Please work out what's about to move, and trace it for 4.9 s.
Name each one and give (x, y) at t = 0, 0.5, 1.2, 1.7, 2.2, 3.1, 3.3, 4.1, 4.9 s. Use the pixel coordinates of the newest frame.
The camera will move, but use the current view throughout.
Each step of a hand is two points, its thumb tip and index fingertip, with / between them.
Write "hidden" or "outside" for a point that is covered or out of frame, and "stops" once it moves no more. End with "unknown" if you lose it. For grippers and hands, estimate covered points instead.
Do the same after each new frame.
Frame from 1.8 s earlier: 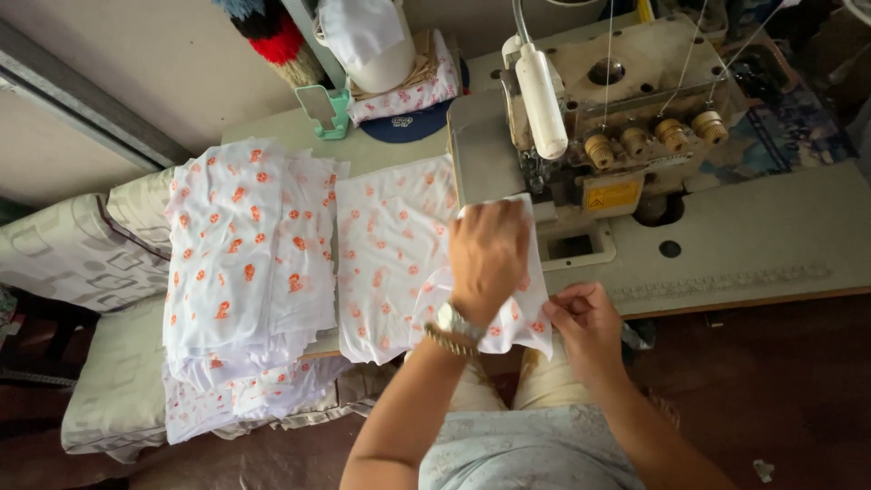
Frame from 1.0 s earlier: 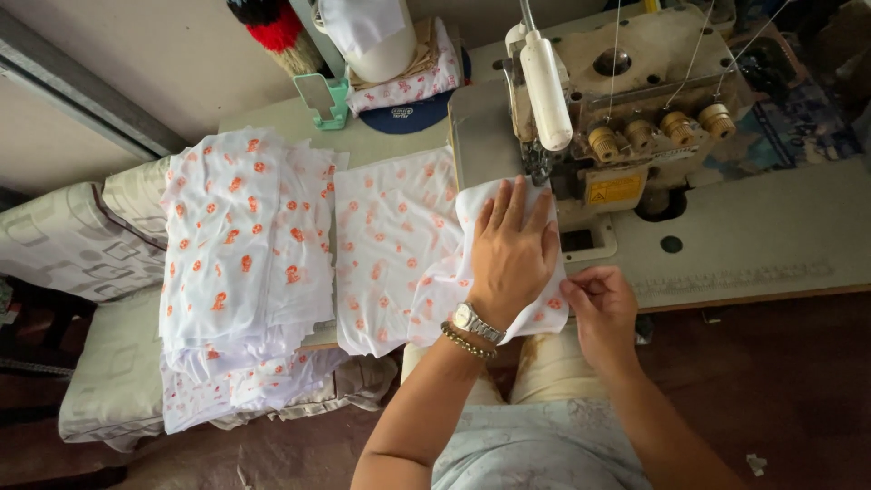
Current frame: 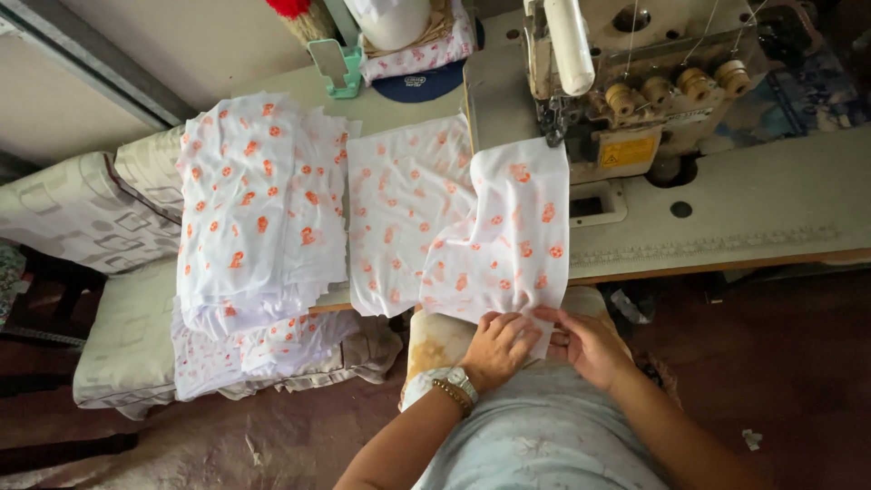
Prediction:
white fabric piece with orange print: (506, 242) (509, 235) (511, 232) (512, 230) (510, 250) (513, 250) (513, 248) (517, 228) (523, 217)
left hand: (533, 343)/(537, 333) (492, 272)/(494, 267) (490, 259)/(484, 257) (495, 283)/(498, 290) (574, 381)/(559, 379) (572, 381)/(563, 380) (570, 382)/(561, 379) (515, 278)/(513, 276) (525, 172)/(521, 172)
right hand: (560, 312)/(538, 311) (548, 305)/(553, 299) (545, 302)/(551, 299) (550, 302)/(555, 286) (559, 255)/(580, 214) (568, 285)/(588, 258) (571, 285)/(589, 265) (572, 288)/(566, 282) (564, 290)/(567, 284)

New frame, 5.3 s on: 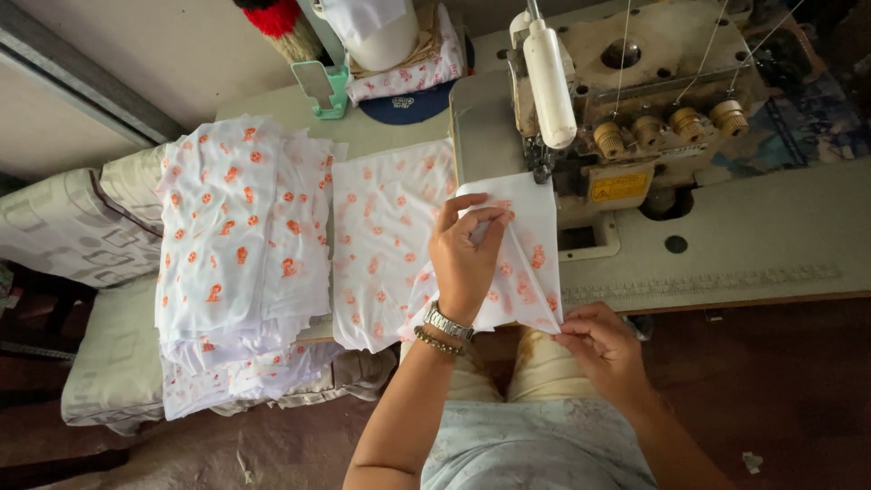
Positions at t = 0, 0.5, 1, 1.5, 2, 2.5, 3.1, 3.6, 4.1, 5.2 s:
white fabric piece with orange print: (509, 259) (509, 258) (507, 248) (508, 229) (506, 210) (503, 194) (495, 176) (489, 169) (486, 166) (470, 187)
left hand: (503, 215)/(503, 211) (504, 213)/(505, 207) (504, 200)/(496, 198) (500, 183)/(488, 186) (492, 188)/(491, 168) (493, 190)/(489, 166) (489, 166)/(482, 146) (479, 154)/(472, 134) (470, 147)/(464, 141) (446, 153)/(440, 158)
right hand: (560, 337)/(559, 330) (559, 341)/(560, 331) (560, 325)/(558, 321) (551, 299)/(554, 292) (551, 273)/(553, 267) (551, 245)/(554, 241) (549, 217)/(551, 212) (553, 203)/(547, 190) (556, 225)/(554, 199) (556, 278)/(548, 265)

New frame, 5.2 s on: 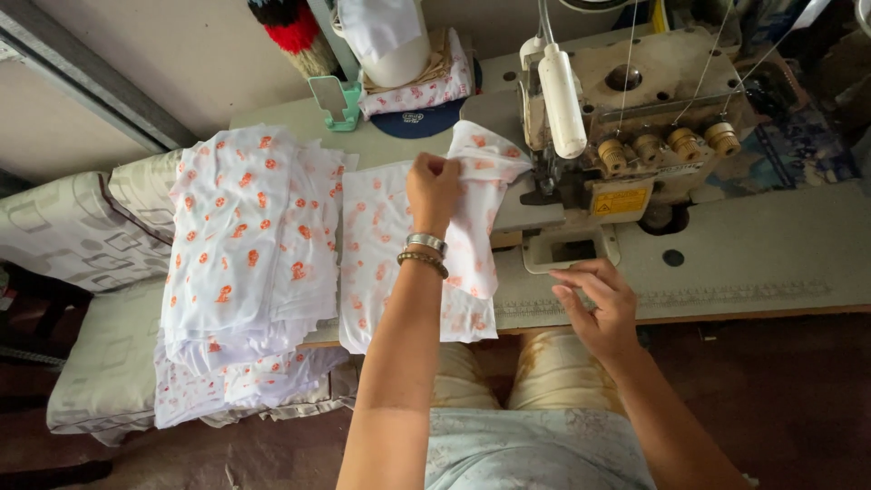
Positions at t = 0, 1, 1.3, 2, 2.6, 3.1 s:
white fabric piece with orange print: (476, 197) (544, 279) (539, 272) (524, 299) (544, 286) (542, 319)
left hand: (455, 165)/(449, 170) (514, 304)/(503, 285) (512, 259)/(509, 262) (560, 254)/(587, 248) (558, 256)/(593, 248) (484, 309)/(482, 302)
right hand: (559, 283)/(551, 270) (573, 223)/(569, 230) (581, 208)/(575, 206) (558, 271)/(560, 229) (588, 252)/(582, 259) (605, 272)/(622, 264)

